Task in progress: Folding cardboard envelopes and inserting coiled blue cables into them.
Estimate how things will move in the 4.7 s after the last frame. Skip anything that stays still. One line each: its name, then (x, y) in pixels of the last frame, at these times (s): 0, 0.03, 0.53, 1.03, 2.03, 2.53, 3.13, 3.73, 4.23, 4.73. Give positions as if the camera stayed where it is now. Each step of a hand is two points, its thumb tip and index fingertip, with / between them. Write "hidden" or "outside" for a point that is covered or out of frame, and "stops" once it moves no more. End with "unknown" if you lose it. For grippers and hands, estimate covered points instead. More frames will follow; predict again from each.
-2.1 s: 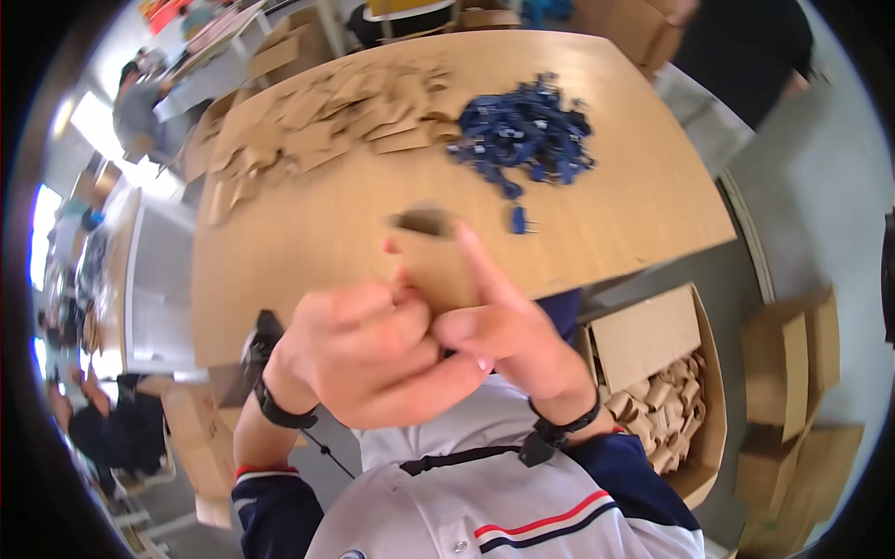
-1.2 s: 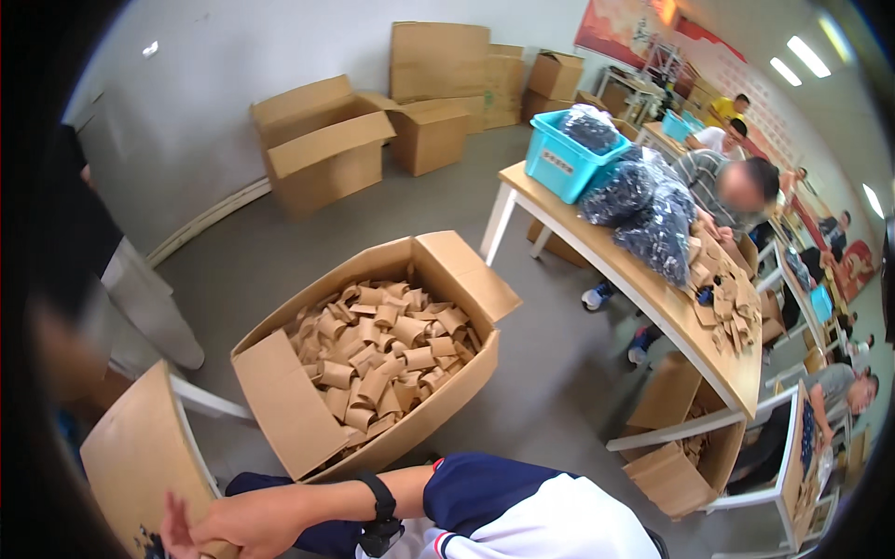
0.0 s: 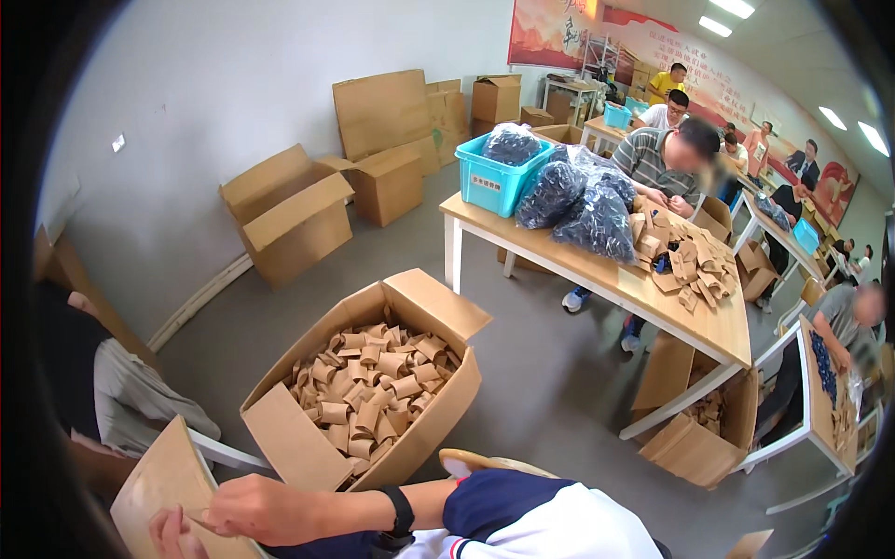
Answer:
brown cardboard envelope: (200, 524) (196, 522) outside outside outside outside (274, 416) hidden hidden hidden
left hand: (208, 540)/(173, 499) (203, 537)/(172, 498) outside unknown
right hand: (226, 525)/(223, 515) (224, 525)/(221, 516) outside unknown

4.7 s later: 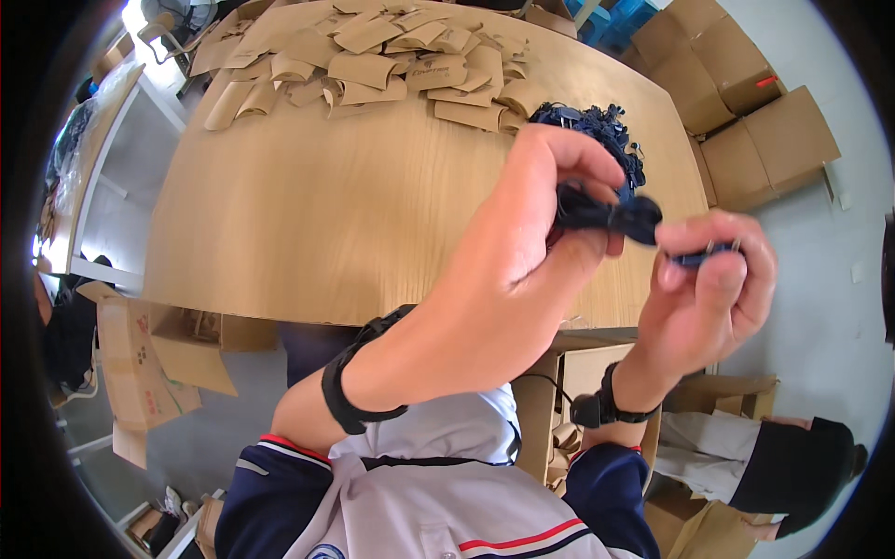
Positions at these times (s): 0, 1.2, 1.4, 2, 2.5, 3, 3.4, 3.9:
coiled blue earphone cable: (622, 218) (587, 256) (565, 221) (606, 96) (671, 168) (645, 415) (580, 181) (381, 300)
brown cardboard envelope: (257, 101) (257, 101) (257, 101) (265, 102) (450, 284) (401, 282) (402, 318) (375, 318)
left hand: (598, 237)/(605, 170) (503, 263)/(488, 251) (449, 265)/(459, 211) (248, 125)/(250, 107) (488, 315)/(488, 259) (454, 302)/(448, 266) (458, 332)/(452, 294) (443, 335)/(456, 290)
right hand: (737, 266)/(718, 213) (607, 240)/(599, 221) (593, 228)/(578, 189) (590, 113)/(613, 49) (774, 255)/(736, 86) (731, 476)/(718, 313) (650, 241)/(623, 86) (420, 309)/(380, 283)

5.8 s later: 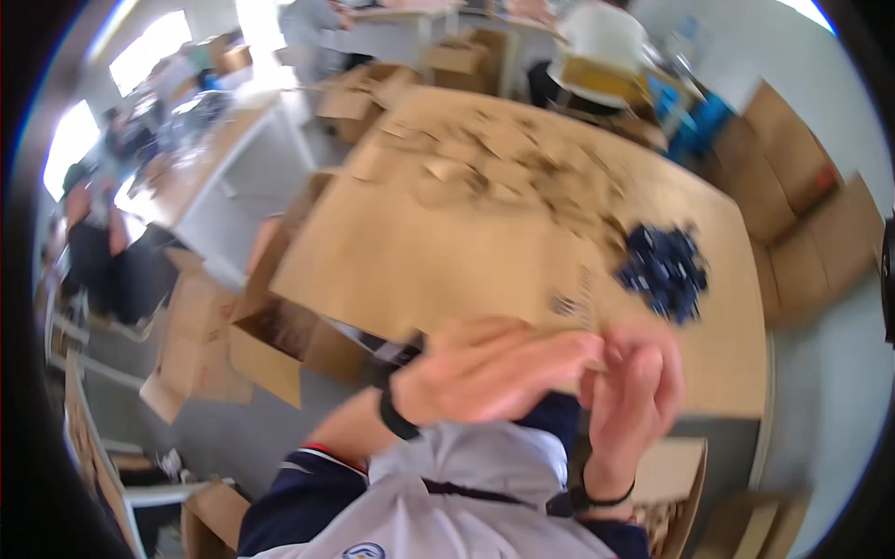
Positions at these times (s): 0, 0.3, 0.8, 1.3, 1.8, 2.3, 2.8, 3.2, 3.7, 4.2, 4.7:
brown cardboard envelope: (571, 300) (590, 365) (578, 356) (591, 383) (590, 347) (583, 359) (595, 334) (596, 335) (585, 428) (623, 442) (676, 470)
left hand: (563, 361)/(579, 333) (555, 407)/(556, 383) (570, 356)/(546, 360) (570, 394)/(569, 313) (559, 380)/(576, 368) (582, 370)/(604, 332) (583, 322)/(596, 313) (590, 320)/(596, 314) (602, 413)/(610, 411) (606, 436)/(625, 418) (604, 492)/(627, 472)
right hand: (640, 366)/(619, 338) (585, 399)/(553, 332) (534, 361)/(545, 339) (548, 398)/(556, 369) (572, 361)/(583, 327) (608, 361)/(613, 365) (594, 339)/(607, 324) (614, 345)/(621, 326) (549, 459)/(547, 410) (621, 464)/(594, 449) (677, 461)/(689, 451)

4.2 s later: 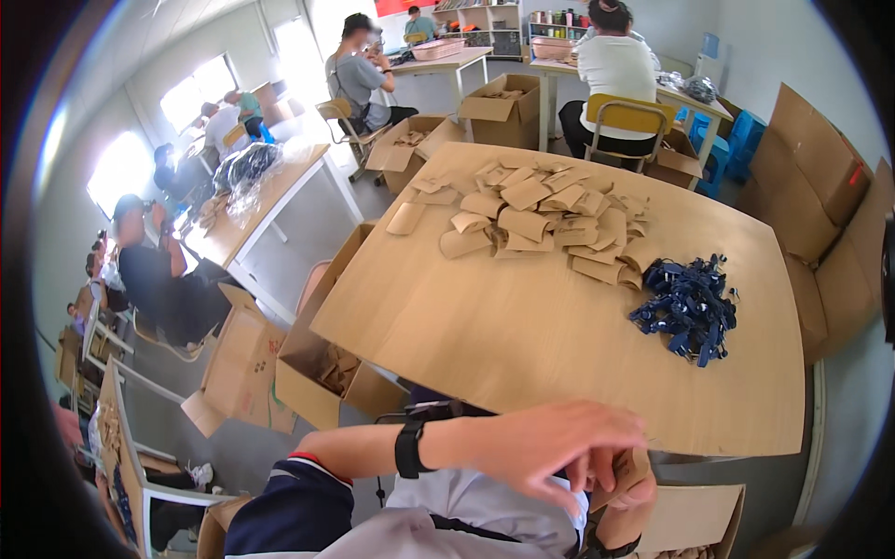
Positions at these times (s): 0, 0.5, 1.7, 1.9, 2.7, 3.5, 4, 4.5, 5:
brown cardboard envelope: (617, 478) (693, 505) hidden hidden hidden hidden hidden hidden hidden
left hand: (595, 472)/(615, 454) (597, 529)/(625, 509) unknown
right hand: (617, 501)/(590, 485) (695, 495)/(709, 484) (748, 409)/(757, 396) (544, 428)/(554, 388) (514, 411)/(508, 352) (517, 414)/(522, 400) (526, 442)/(517, 433) (558, 378)/(555, 366) (569, 354)/(569, 343)

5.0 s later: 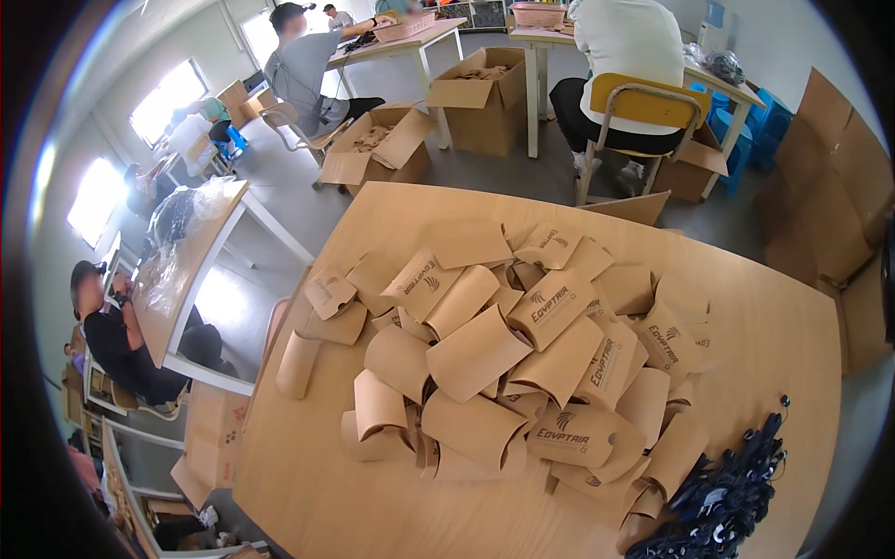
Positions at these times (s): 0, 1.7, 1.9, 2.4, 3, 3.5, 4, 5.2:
coiled blue earphone cable: hidden hidden hidden hidden (710, 540) hidden outside outside
left hand: (471, 543)/(475, 536) (472, 555)/(472, 550) (471, 558)/(471, 554) outside outside unknown

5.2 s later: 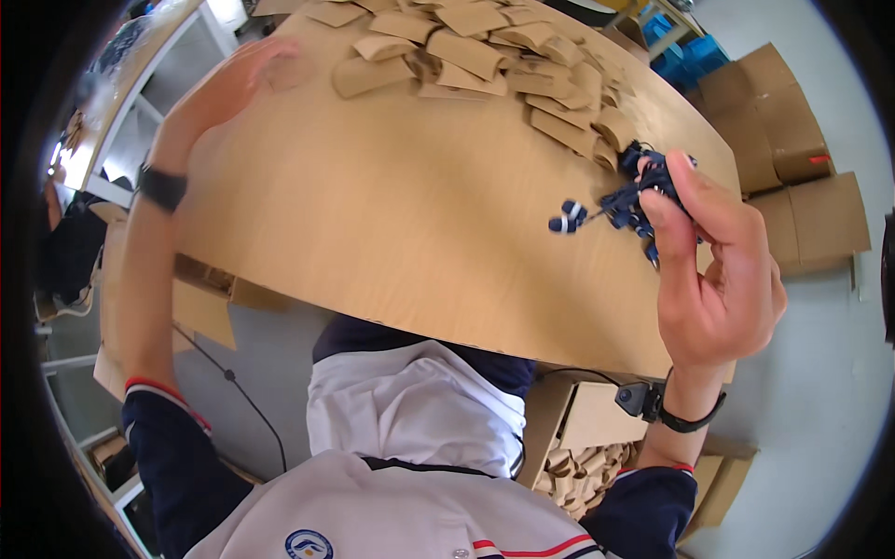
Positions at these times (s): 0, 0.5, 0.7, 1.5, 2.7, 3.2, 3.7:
coiled blue earphone cable: (654, 189) (771, 214) (792, 289) (590, 387) hidden hidden hidden
brown cardboard envelope: (287, 68) (371, 288) (545, 312) (519, 351) (532, 304) (625, 244) (595, 312)
left hand: (266, 74)/(291, 48) (412, 288)/(438, 238) (563, 344)/(577, 311) (549, 395)/(566, 348) (544, 339)/(555, 321) (606, 297)/(617, 259) (546, 416)/(601, 422)
right hand: (656, 193)/(677, 161) (775, 221)/(815, 177) (792, 304)/(839, 273) (636, 373)/(630, 394) (572, 313)/(572, 272) (586, 336)/(612, 300) (575, 465)/(632, 373)

